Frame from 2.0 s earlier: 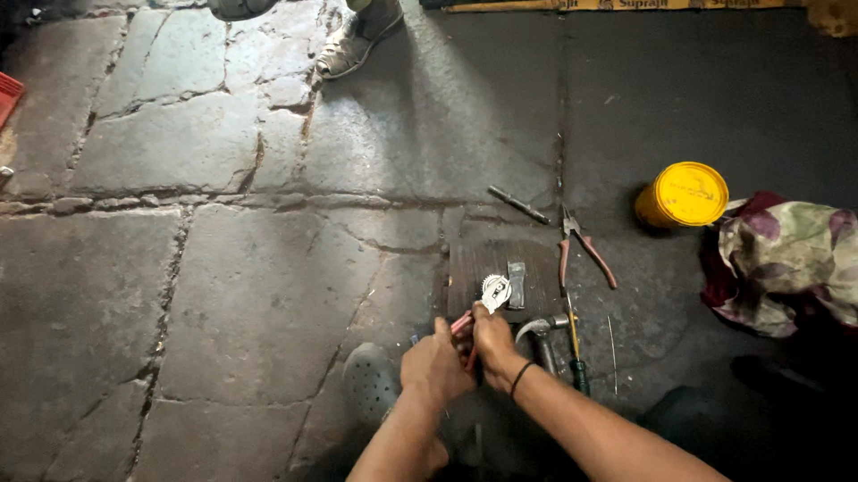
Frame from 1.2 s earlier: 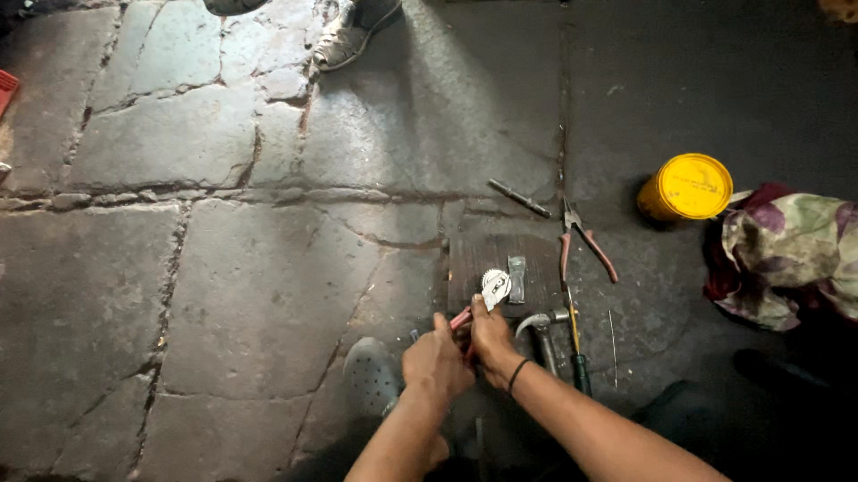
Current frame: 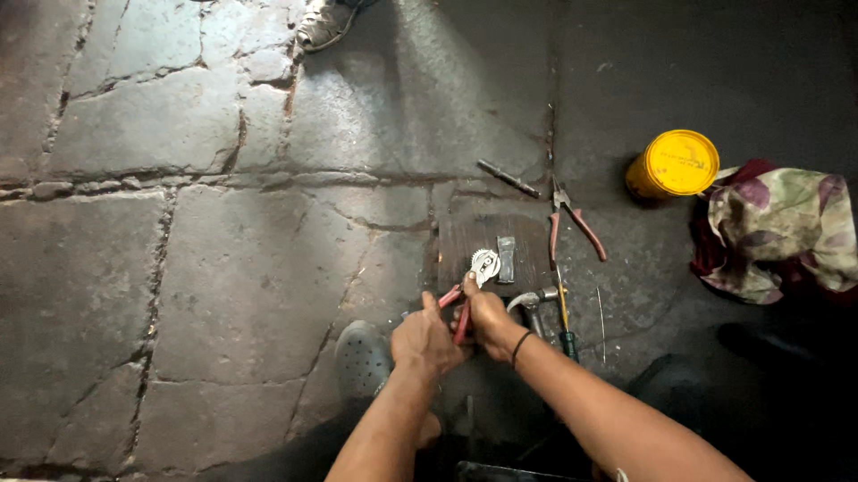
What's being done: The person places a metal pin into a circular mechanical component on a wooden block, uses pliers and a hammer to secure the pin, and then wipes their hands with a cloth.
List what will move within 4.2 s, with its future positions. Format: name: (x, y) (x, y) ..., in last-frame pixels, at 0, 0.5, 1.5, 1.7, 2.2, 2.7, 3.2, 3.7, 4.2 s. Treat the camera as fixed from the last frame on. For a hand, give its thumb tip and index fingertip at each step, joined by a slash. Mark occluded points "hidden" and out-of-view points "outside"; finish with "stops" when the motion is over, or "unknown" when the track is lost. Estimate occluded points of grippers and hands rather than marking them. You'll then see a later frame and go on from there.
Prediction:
claw hammer: (534, 321) (532, 329) (529, 285) (521, 303) (542, 288) (537, 336) stops
left hand: (466, 347)/(423, 299) (464, 349)/(412, 286) (462, 355)/(412, 291) (463, 356)/(412, 292) (461, 355)/(416, 291) (451, 350)/(414, 287) (459, 347)/(412, 284) (455, 347)/(414, 290) (460, 351)/(419, 292)
right hand: (470, 274)/(455, 304) (525, 353)/(549, 342) (525, 284)/(520, 307) (520, 289)/(520, 327) (542, 270)/(531, 301) (529, 316)/(552, 303) (489, 258)/(496, 252) (492, 256)/(494, 255) (497, 256)/(499, 255)

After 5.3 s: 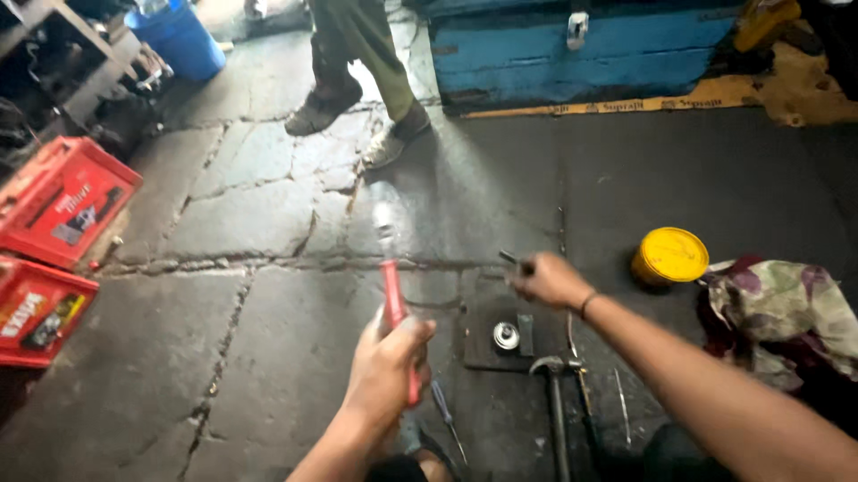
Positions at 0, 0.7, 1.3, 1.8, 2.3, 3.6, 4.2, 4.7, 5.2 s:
red-handled combination pliers: (393, 295) (305, 326) (325, 319) (353, 303) (351, 300) (360, 302) (493, 269) (519, 279) (531, 273)
left hand: (424, 323)/(420, 327) (324, 331)/(347, 345) (347, 320)/(370, 336) (372, 305)/(389, 322) (369, 302)/(385, 316) (374, 299)/(393, 320) (529, 291)/(525, 298) (518, 330)/(514, 330) (537, 315)/(534, 319)
right hand: (505, 282)/(519, 286) (503, 325)/(509, 316) (532, 302)/(534, 300) (512, 316)/(510, 306) (510, 316)/(508, 299) (521, 283)/(520, 277) (587, 307)/(578, 286) (596, 284)/(592, 268) (580, 237)/(588, 240)

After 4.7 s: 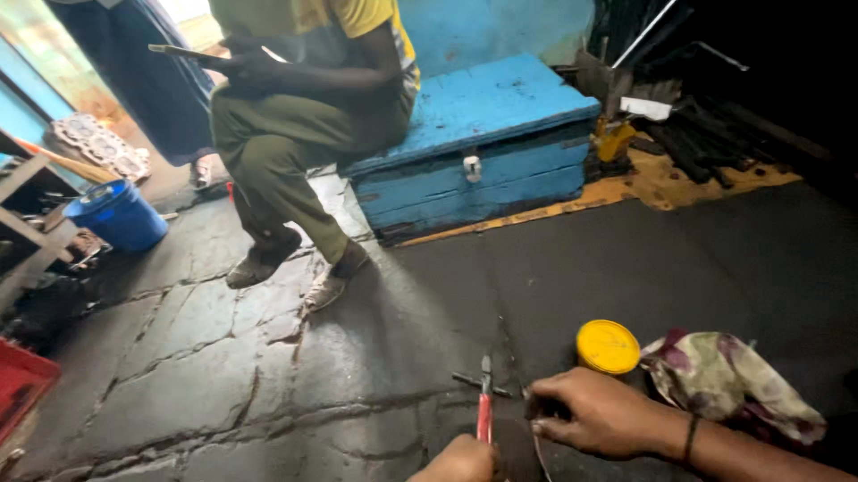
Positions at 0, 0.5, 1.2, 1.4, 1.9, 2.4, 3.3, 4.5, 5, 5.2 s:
red-handled combination pliers: (484, 415) (488, 412) (472, 376) (470, 378) (463, 381) (454, 383) (453, 377) (509, 386) outside outside
left hand: (493, 478)/(490, 479) (504, 462)/(502, 466) (488, 419)/(501, 393) (485, 417)/(495, 395) (478, 413)/(486, 394) (473, 416)/(472, 393) (472, 414)/(476, 393) (538, 417)/(519, 413) (467, 380)/(457, 383) (461, 376)/(456, 380)
right hand: (539, 429)/(533, 409) (519, 374)/(529, 374) (527, 360)/(507, 346) (520, 355)/(505, 347) (515, 280)/(478, 276) (510, 300)/(474, 305) (509, 301)/(485, 335) (504, 331)/(497, 352) (628, 463)/(640, 445) (641, 451)/(651, 438)

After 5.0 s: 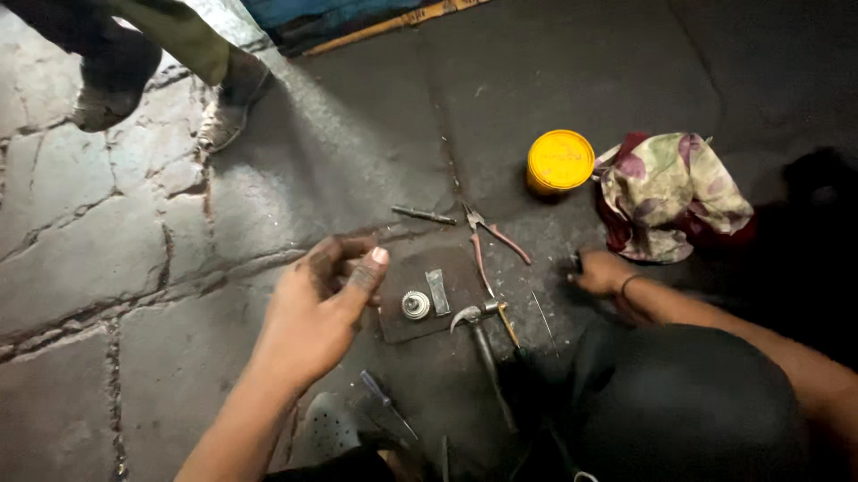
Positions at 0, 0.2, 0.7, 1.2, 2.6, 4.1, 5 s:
red-handled combination pliers: (606, 295) (608, 298) (586, 300) stops
floral and maroon cloth: (670, 195) (670, 195) (669, 190) (703, 266) (321, 294) (499, 63) (492, 35)
left hand: (383, 257)/(375, 255) (375, 251)/(373, 251) (385, 252)/(387, 257) (271, 212)/(382, 226) (126, 123)/outside (160, 117)/outside (266, 103)/(378, 18)
right hand: (567, 278)/(579, 259) (580, 266)/(591, 252) (680, 200)/(697, 185) (763, 213)/(763, 214) outside outside outside

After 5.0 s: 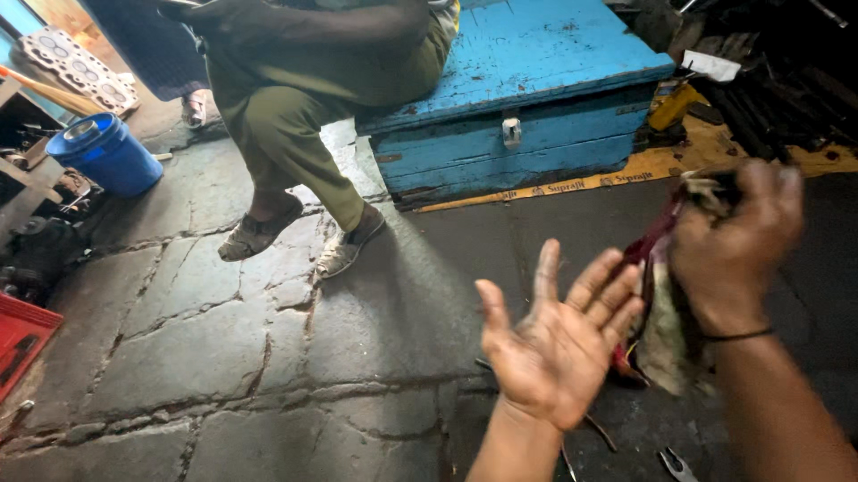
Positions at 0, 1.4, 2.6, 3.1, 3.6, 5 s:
floral and maroon cloth: (670, 288) (634, 378) hidden hidden hidden hidden
left hand: (476, 284)/(557, 237) (542, 289)/(615, 257) (184, 424)/(279, 450) unknown
right hand: (699, 210)/(705, 204) (611, 309)/(606, 289) unknown

